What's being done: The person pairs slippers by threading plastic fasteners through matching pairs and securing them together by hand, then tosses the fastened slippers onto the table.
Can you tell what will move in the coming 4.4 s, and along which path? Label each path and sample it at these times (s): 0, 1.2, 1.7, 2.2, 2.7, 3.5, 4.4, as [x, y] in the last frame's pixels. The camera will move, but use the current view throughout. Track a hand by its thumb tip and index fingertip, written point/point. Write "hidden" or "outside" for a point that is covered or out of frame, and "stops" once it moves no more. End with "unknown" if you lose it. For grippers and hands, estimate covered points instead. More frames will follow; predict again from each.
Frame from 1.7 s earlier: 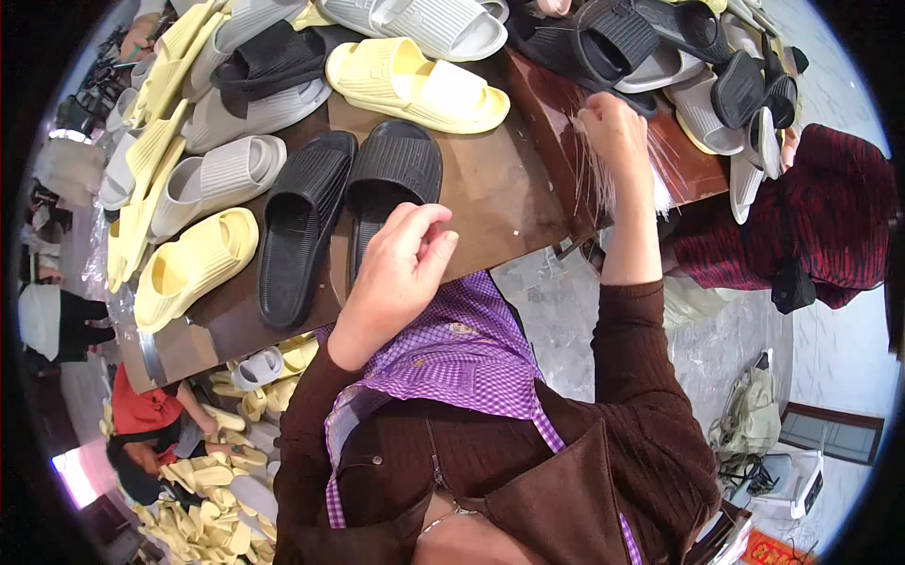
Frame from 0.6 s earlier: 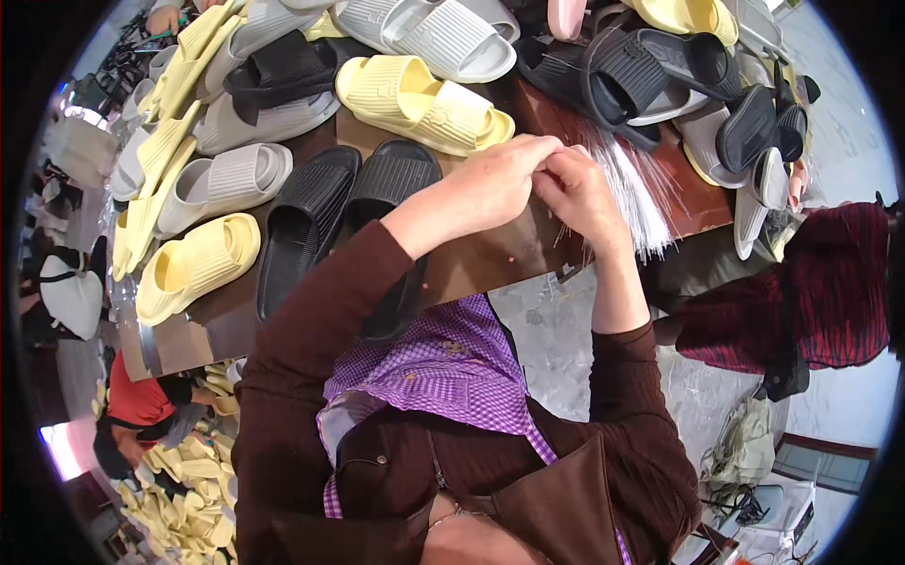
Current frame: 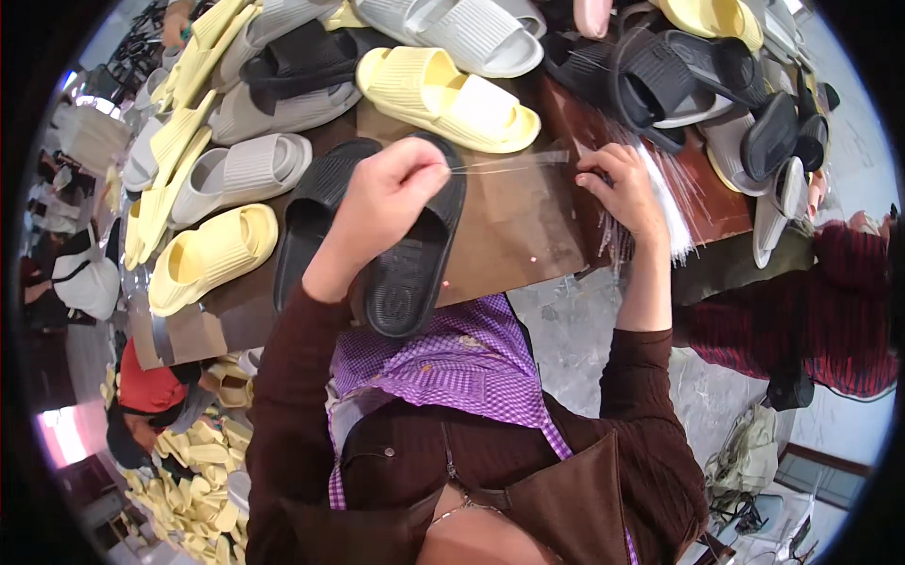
black slipper: [413, 243] [413, 243] [421, 230] [421, 248] [417, 243] [398, 268] [398, 268]
thin clear plastic fastener: [509, 162] [379, 257] [421, 251] [456, 247] [437, 256] [358, 275] [389, 144]
left hand: [439, 167]/[439, 171] [347, 282]/[351, 293] [417, 214]/[420, 225] [425, 219]/[432, 222] [396, 263]/[410, 255] [327, 262]/[337, 262] [331, 219]/[338, 225]
right hand: [587, 177]/[590, 165] [466, 161]/[460, 153] [436, 148]/[429, 143] [409, 155]/[410, 144] [414, 149]/[415, 147] [418, 147]/[418, 144] [401, 142]/[402, 138]

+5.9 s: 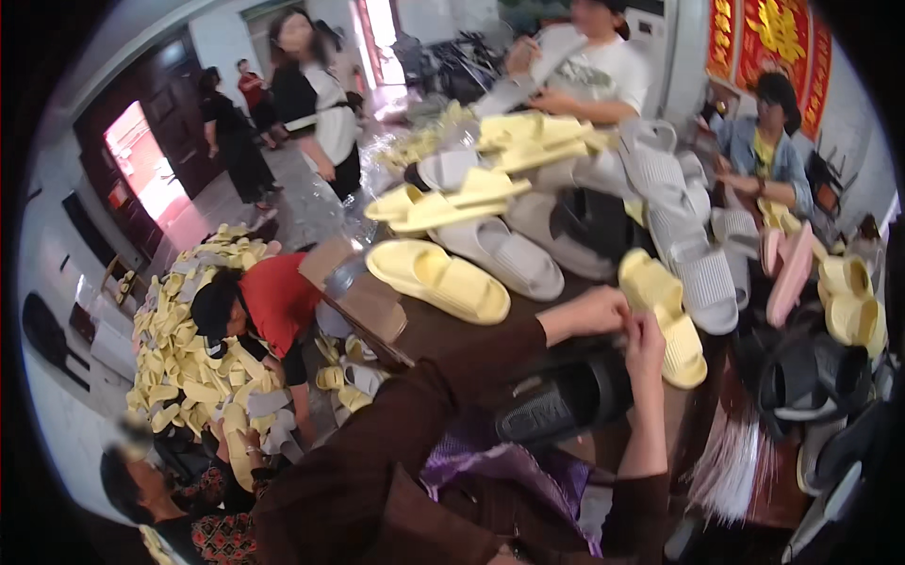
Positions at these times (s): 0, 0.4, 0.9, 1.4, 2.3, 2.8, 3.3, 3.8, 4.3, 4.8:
black slipper: [559, 362] [595, 339] [598, 338] [594, 345] [560, 351] [569, 344] [599, 344] [596, 341] stops
black slipper: [568, 401] [586, 389] [590, 388] [587, 392] [569, 395] [571, 389] [591, 391] [588, 388] stops

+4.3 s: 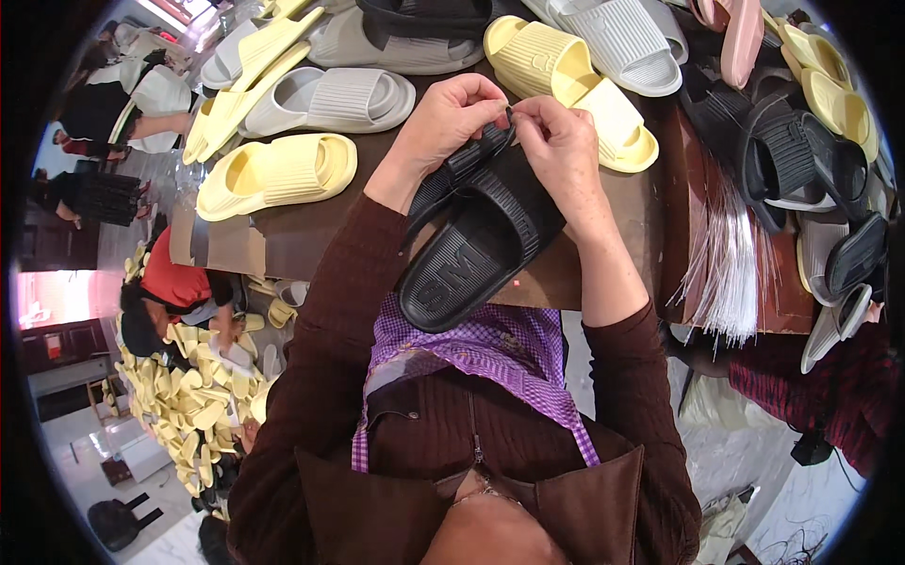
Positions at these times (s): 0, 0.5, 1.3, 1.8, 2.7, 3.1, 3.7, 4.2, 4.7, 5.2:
black slipper: [452, 178] [452, 177] [453, 177] [453, 182] [420, 181] outside hidden hidden hidden hidden
black slipper: [481, 243] [480, 242] [481, 241] [479, 244] [485, 239] [637, 18] hidden hidden hidden hidden
yellow slipper: [542, 62] [542, 62] [542, 62] [542, 62] [542, 62] [542, 62] [542, 62] [545, 61] [357, 238] [370, 223]
yellow slipper: [618, 124] [618, 124] [618, 124] [618, 124] [618, 124] [618, 124] [618, 124] [605, 121] [412, 193] [489, 158]
left hand: [502, 105]/[508, 106] [504, 104]/[511, 102] [506, 106]/[514, 108] [509, 115]/[513, 117] [374, 213]/[367, 193] [334, 219]/[335, 202] [345, 233]/[348, 222] [389, 261]/[387, 245] [351, 260]/[326, 224] [341, 256]/[337, 230]
right hand: [522, 118]/[522, 112] [521, 116]/[521, 111] [525, 118]/[525, 111] [521, 119]/[523, 117] [481, 139]/[489, 123] outside/[746, 3] [674, 60]/[666, 46] [583, 46]/[571, 25] [437, 219]/[393, 180] [543, 147]/[537, 130]

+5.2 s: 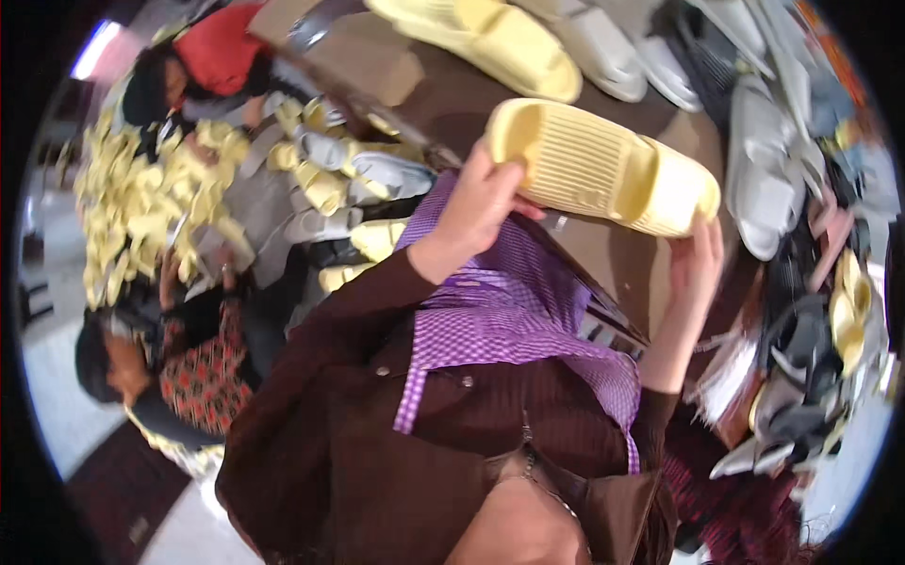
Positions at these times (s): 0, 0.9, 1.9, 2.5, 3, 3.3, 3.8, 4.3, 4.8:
yellow slipper: [568, 158] [569, 146] [605, 172] stops
yellow slipper: [667, 189] [682, 246] [663, 233] stops
thin clear plastic fastener: hidden hidden [709, 332] [662, 350] [629, 289] [604, 260] [583, 271] [663, 234] [652, 238]
left hand: [519, 161]/[517, 133] [590, 41]/[595, 27] [644, 188]/[654, 172] [666, 313]/[679, 310] [624, 275]/[615, 286] [599, 244]/[595, 263] [580, 271]/[578, 288] [658, 228]/[661, 236] [657, 228]/[662, 237]
right hand: [704, 217]/[700, 198] [748, 203]/[746, 188] [714, 342]/[718, 336] [680, 352]/[688, 356] [721, 294]/[722, 286] [695, 276]/[703, 267] [706, 263]/[710, 252] [715, 191]/[713, 188] [664, 151]/[669, 154]

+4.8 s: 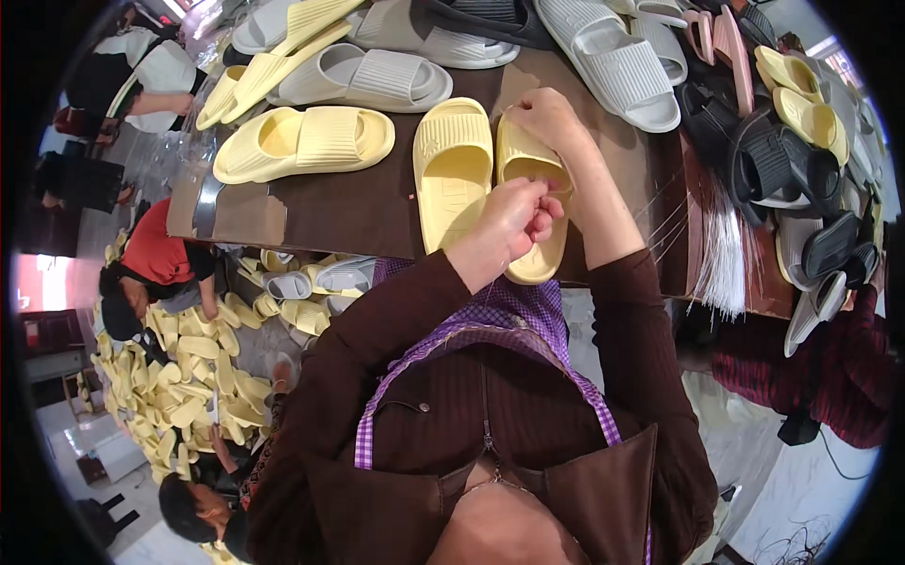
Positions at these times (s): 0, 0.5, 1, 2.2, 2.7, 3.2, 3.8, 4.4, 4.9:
yellow slipper: [452, 172] [452, 172] [452, 172] [452, 172] [452, 172] [454, 196] [460, 200] stops
yellow slipper: [533, 177] [533, 177] [533, 177] [533, 177] [533, 177] [528, 195] stops
thin clear plastic fastener: [552, 194] [505, 109] [504, 92] [492, 86] [468, 81] [491, 84] [503, 87] [502, 92] [501, 96]
left hand: [543, 183]/[555, 187] [539, 176]/[547, 179] [480, 165]/[500, 164] [464, 166]/[473, 174] [472, 165]/[481, 174] [489, 85]/[497, 91] [489, 86]/[491, 89] [491, 87]/[496, 92] [493, 92]/[498, 99]
right hand: [509, 113]/[521, 109] [507, 111]/[515, 103] [513, 106]/[513, 101] [503, 101]/[502, 96] [475, 90]/[472, 93] [501, 84]/[491, 81] [521, 92]/[514, 88] [517, 99]/[512, 91] [512, 102]/[507, 96]

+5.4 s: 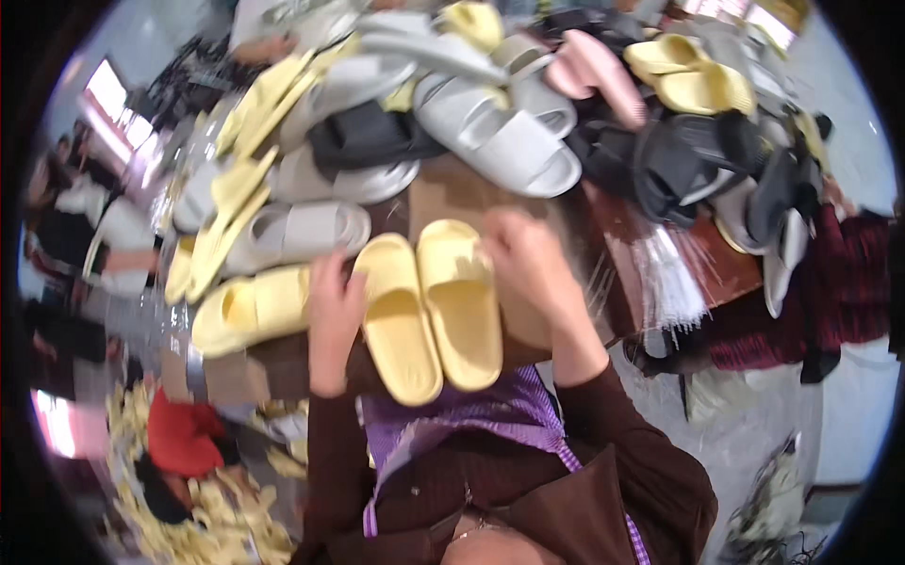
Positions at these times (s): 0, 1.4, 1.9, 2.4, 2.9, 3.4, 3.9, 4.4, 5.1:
yellow slipper: [397, 319] outside [608, 24] [608, 24] [608, 24] [608, 24] hidden hidden hidden
yellow slipper: [460, 304] outside [637, 25] [637, 25] [637, 25] [637, 25] hidden hidden hidden
light gray slipper: [520, 150] [520, 150] [516, 146] [494, 157] [465, 264] [458, 287] [569, 328] [471, 296] [471, 296]
light gray slipper: [457, 107] [457, 107] [457, 107] [455, 112] [395, 219] [408, 213] [366, 267] [389, 309] [393, 313]
left hand: [359, 277]/[348, 260] [392, 305]/[394, 292] [395, 307]/[399, 297] [400, 271]/[404, 259] [432, 290]/[433, 264] [431, 305]/[423, 275] [364, 346]/[366, 310] [380, 385]/[365, 360] [386, 354]/[384, 331]
right hand: [481, 248]/[488, 229] [693, 15]/[679, 22] [537, 154]/[542, 113] [520, 178]/[517, 134] [503, 278]/[487, 245] [483, 317]/[480, 282] [633, 282]/[613, 261] [517, 158]/[513, 150] [546, 241]/[537, 232]

